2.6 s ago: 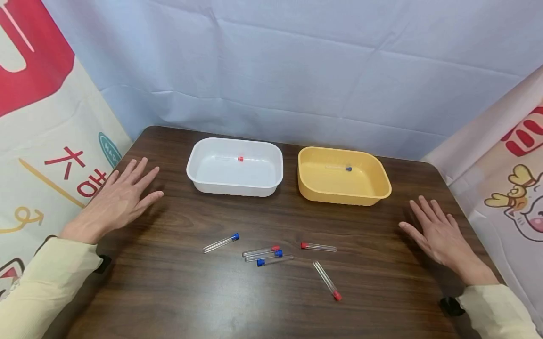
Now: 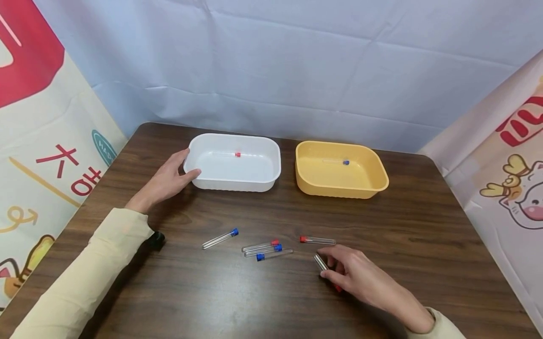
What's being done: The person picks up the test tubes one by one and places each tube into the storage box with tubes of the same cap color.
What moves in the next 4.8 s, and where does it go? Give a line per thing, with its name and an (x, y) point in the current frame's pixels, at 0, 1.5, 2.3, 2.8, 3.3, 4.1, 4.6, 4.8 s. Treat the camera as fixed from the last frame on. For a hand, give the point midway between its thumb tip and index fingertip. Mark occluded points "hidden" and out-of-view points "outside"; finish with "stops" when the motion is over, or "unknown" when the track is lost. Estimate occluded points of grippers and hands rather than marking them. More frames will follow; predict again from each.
white plastic storage box: (232, 164) (227, 168) (224, 171) (222, 175) (222, 177) stops
red-capped test tube: (327, 271) (319, 272) (322, 271) (323, 271) (324, 271) (324, 274) (320, 262) (315, 247)
left hand: (201, 159) (194, 164) (191, 168) (188, 172) unknown
right hand: (323, 263) (317, 260) (321, 272) (323, 272) (325, 271) (327, 275) (322, 264) (318, 249)

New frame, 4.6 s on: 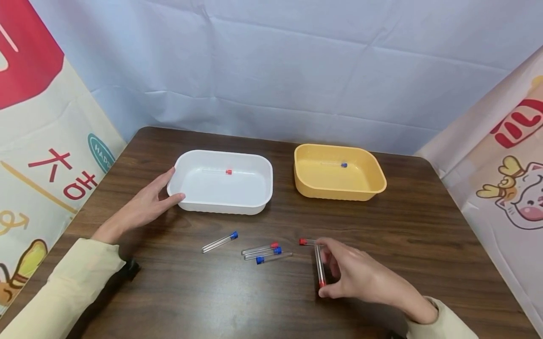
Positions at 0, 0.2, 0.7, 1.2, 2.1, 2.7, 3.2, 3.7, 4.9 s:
red-capped test tube: (320, 266) (315, 249) (291, 207) (258, 179) (217, 175) (207, 180) (205, 186) stops
right hand: (322, 267) (318, 252) (294, 212) (262, 181) (222, 175) (212, 177) (211, 176) (220, 172) (279, 182)

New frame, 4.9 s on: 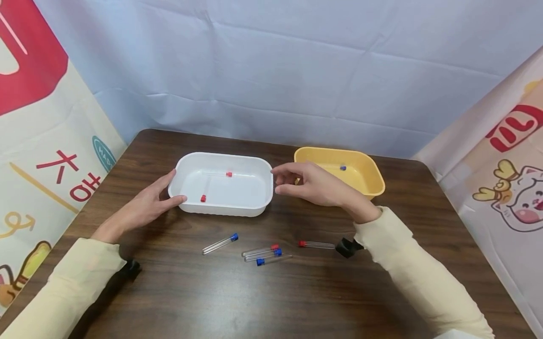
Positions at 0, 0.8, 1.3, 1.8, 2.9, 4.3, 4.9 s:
right hand: (279, 183) (317, 216) (326, 225) (327, 235) (319, 243) (315, 240) (314, 238)

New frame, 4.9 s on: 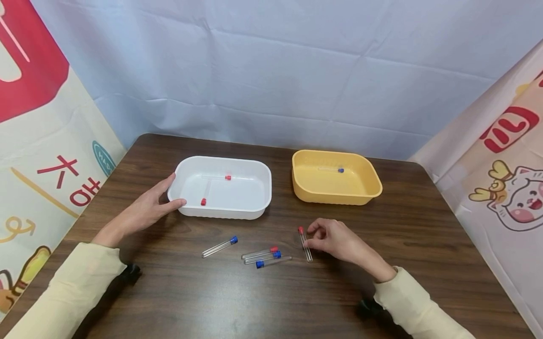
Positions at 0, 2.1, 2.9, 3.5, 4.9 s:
red-capped test tube: (305, 244) (305, 244) (287, 222) (264, 197) (227, 179)
right hand: (312, 239) (308, 244) (291, 223) (268, 201) (232, 180)

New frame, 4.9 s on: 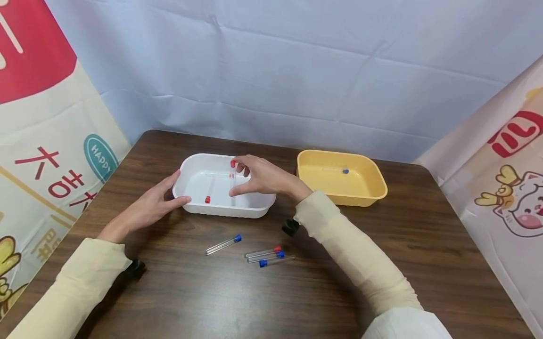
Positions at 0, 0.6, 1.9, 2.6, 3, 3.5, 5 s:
red-capped test tube: (232, 177) (226, 179) (223, 191) stops
right hand: (237, 179) (232, 183) (228, 187) (232, 184) (236, 185) (246, 198) (275, 242)

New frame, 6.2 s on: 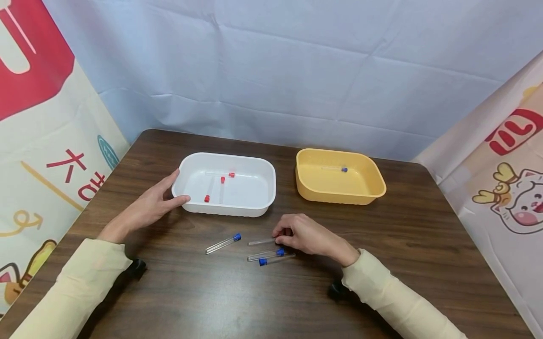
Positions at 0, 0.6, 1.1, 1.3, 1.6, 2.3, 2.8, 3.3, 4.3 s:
red-capped test tube: (266, 241) (276, 235) (284, 229) (286, 227) (288, 224) (290, 223) (286, 224) (288, 223) (291, 223)
right hand: (281, 240) (291, 236) (299, 233) (301, 233) (301, 232) (298, 229) (297, 226) (294, 223) (293, 222)

